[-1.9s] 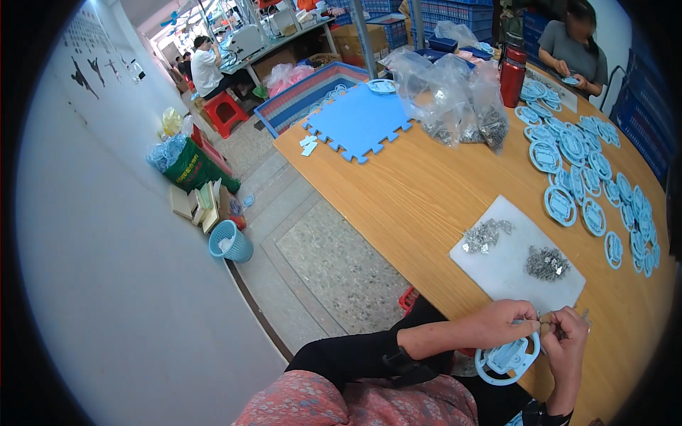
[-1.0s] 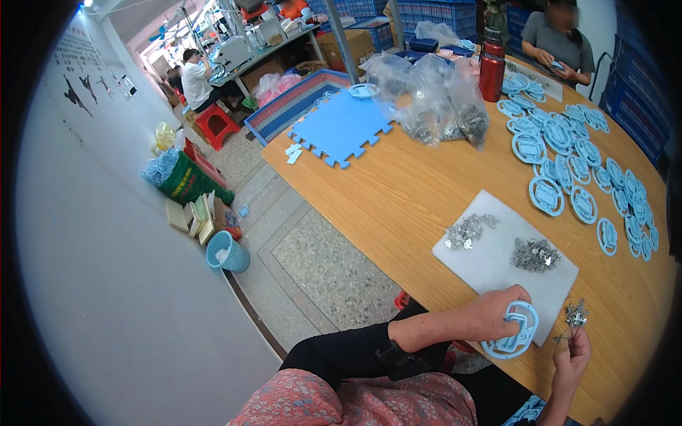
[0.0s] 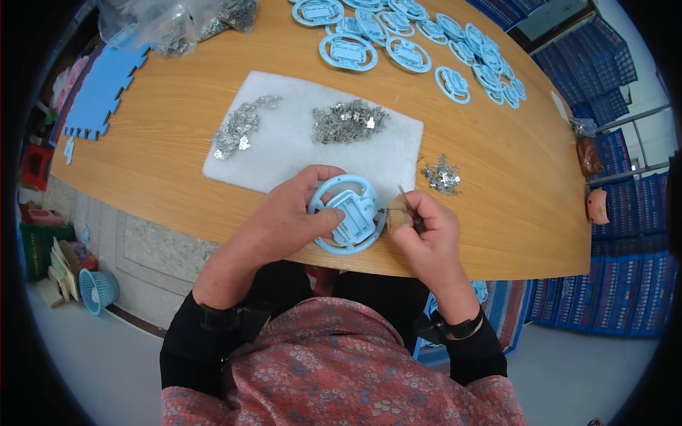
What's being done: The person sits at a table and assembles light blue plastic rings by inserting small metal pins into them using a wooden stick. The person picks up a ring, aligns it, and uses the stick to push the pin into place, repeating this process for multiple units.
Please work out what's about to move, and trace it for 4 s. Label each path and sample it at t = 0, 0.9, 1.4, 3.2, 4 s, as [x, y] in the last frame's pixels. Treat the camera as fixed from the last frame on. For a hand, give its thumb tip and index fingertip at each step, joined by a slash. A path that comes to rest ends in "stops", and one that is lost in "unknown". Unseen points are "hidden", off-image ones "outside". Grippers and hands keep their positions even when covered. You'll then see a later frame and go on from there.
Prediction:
light blue plastic ring: [346, 214] [359, 216] [358, 215] [362, 255] [336, 234]
thin stick tool: [407, 202] [426, 204] [410, 201] [415, 220] hidden
small metal spring pin: [383, 213] [397, 219] [386, 211] hidden hidden
left hand: [339, 216]/[340, 180] [365, 213]/[362, 179] [364, 203]/[361, 181] [352, 251]/[388, 208] [347, 204]/[374, 202]
right hand: [391, 224]/[394, 210] [406, 228]/[412, 215] [392, 222]/[401, 203] [388, 235]/[377, 244] [375, 229]/[380, 205]

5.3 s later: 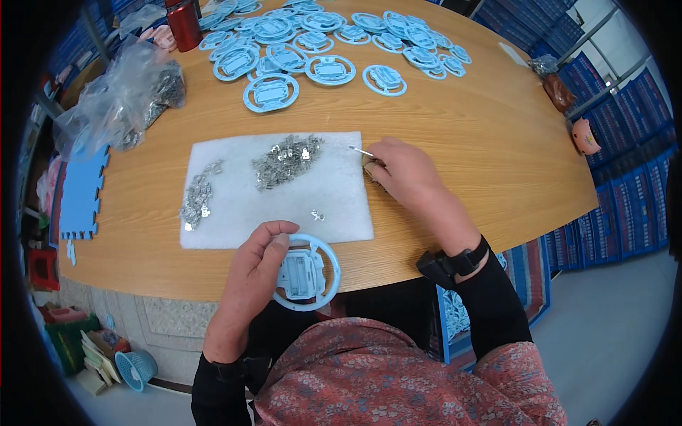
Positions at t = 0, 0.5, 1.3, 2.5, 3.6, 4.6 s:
light blue plastic ring: [304, 273] [306, 280] [322, 276] [306, 257] [308, 261] [270, 262]
thin stick tool: [368, 154] [343, 168] [343, 231] [353, 216] [401, 189] [237, 162]
left hand: [284, 239]/[297, 234] [294, 242]/[302, 243] [318, 232]/[324, 228] [293, 252]/[299, 221] [300, 262]/[300, 226] [263, 269]/[258, 232]
right hand: [372, 167]/[373, 163] [349, 184]/[347, 174] [337, 237]/[328, 227] [345, 242]/[339, 227] [390, 200]/[395, 193] [248, 182]/[250, 174]

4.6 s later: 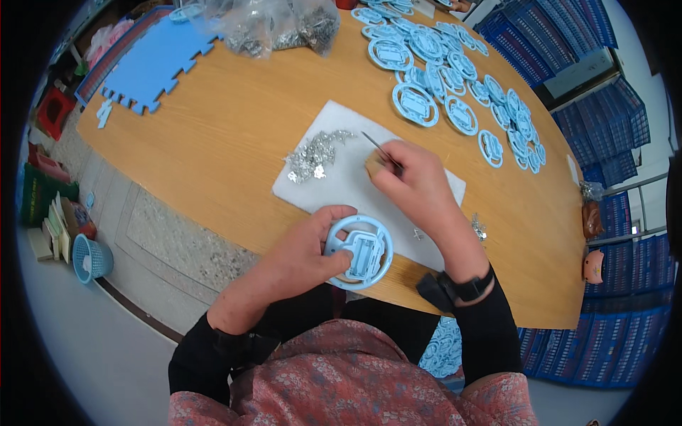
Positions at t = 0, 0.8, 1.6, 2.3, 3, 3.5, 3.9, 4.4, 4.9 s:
light blue plastic ring: [358, 252] [356, 252] [357, 252] [358, 252] [357, 252] [358, 253] [359, 254] [384, 287] [366, 276]
thin stick tool: [378, 148] [360, 245] [364, 266] hidden hidden hidden [399, 238] [417, 252] [413, 252]
left hand: [352, 257]/[355, 218] [348, 249]/[352, 218] [351, 248]/[355, 218] [350, 249]/[355, 219] [349, 247]/[355, 217] [352, 247]/[355, 219] [348, 250]/[354, 217] [364, 268]/[380, 236] [384, 272]/[395, 261]
right hand: [380, 171]/[382, 165] [373, 253]/[376, 243] [378, 267]/[372, 248] [395, 258]/[383, 240] [391, 262]/[388, 244] [395, 260]/[392, 249] [400, 245]/[403, 234] [408, 268]/[397, 273] [400, 280]/[398, 273]

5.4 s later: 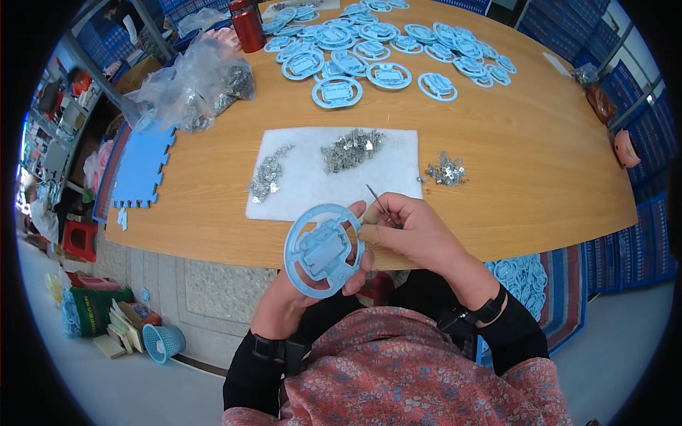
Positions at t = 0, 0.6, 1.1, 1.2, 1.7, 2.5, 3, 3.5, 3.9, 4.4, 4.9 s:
light blue plastic ring: [324, 251] [419, 256] hidden hidden hidden hidden hidden hidden hidden hidden hidden
thin stick tool: [379, 202] hidden hidden hidden [528, 199] [493, 187] [496, 190] [498, 196] stops
left hand: [331, 228]/[364, 210] [382, 242]/[402, 240] [376, 246]/[389, 236] [368, 245]/[383, 233] [323, 224]/[331, 214] [305, 231]/[308, 224] [270, 340]/[267, 348] [298, 385]/[300, 385] [298, 379]/[299, 377] [299, 382]/[300, 379] [300, 384]/[299, 380]
right hand: [362, 233]/[363, 228] [453, 241]/[448, 251] [553, 295]/[551, 299] [560, 295]/[561, 296] [525, 196]/[514, 196] [492, 190]/[481, 192] [495, 193]/[483, 196] [495, 199]/[483, 201] [495, 199]/[485, 209] [496, 198]/[485, 208] [496, 199]/[489, 214]

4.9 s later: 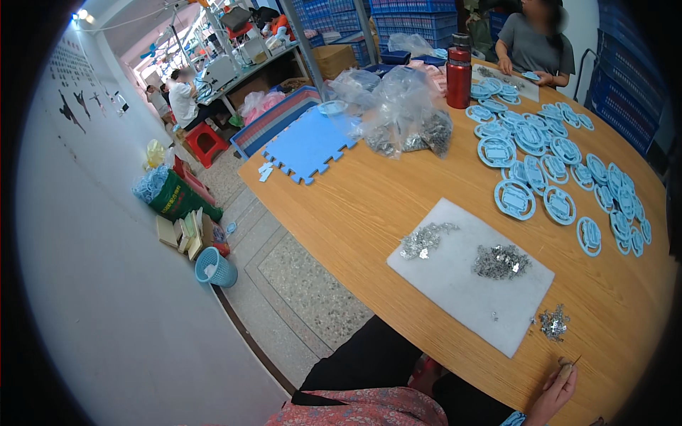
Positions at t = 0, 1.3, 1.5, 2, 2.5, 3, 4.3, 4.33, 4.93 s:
thin stick tool: [575, 363] [577, 355] [577, 356] [583, 348] [584, 350] [581, 353] [588, 358] stops
left hand: [298, 392]/[299, 388] [346, 328]/[341, 328] [380, 296]/[372, 298] [374, 182]/[377, 197] [364, 197]/[368, 206] [365, 203]/[369, 217] [380, 221]/[383, 240] [379, 221]/[382, 239] [375, 215]/[381, 233]
right hand: [569, 366]/[555, 374] [573, 357]/[564, 354] [575, 355]/[566, 353] [578, 352]/[570, 346] [576, 353]/[574, 344] [576, 352]/[568, 347] [574, 360]/[578, 351] [577, 359]/[577, 351] [583, 358]/[575, 352]

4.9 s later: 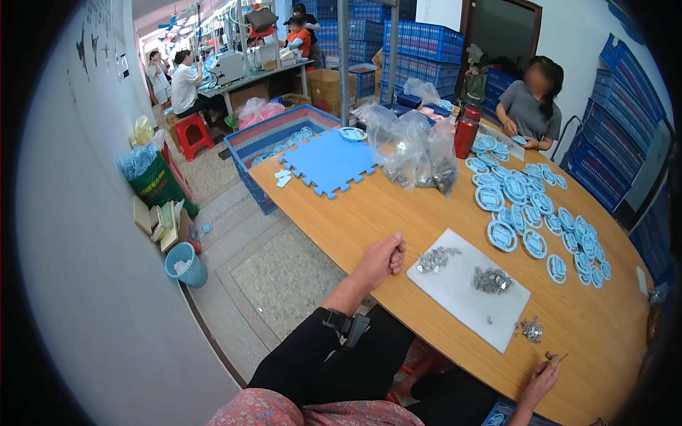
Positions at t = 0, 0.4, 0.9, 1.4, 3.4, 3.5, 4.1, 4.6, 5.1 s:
thin stick tool: [561, 360] [559, 360] [560, 359] [572, 351] hidden hidden [577, 365] [566, 373] [565, 378]
left hand: [398, 234]/[400, 250] [396, 215]/[397, 229] [322, 190]/[329, 197] [258, 160]/[270, 159] [279, 176]/[287, 182] [295, 177]/[303, 183] [362, 214]/[361, 219] [354, 214]/[354, 218] [354, 216]/[355, 221]
right hand: [556, 359]/[548, 356] [555, 359]/[546, 356] [557, 357]/[548, 355] [567, 350]/[559, 342] [374, 337]/[362, 324] [399, 338]/[387, 325] [570, 355]/[566, 351] [562, 366]/[554, 362] [563, 369]/[551, 364]

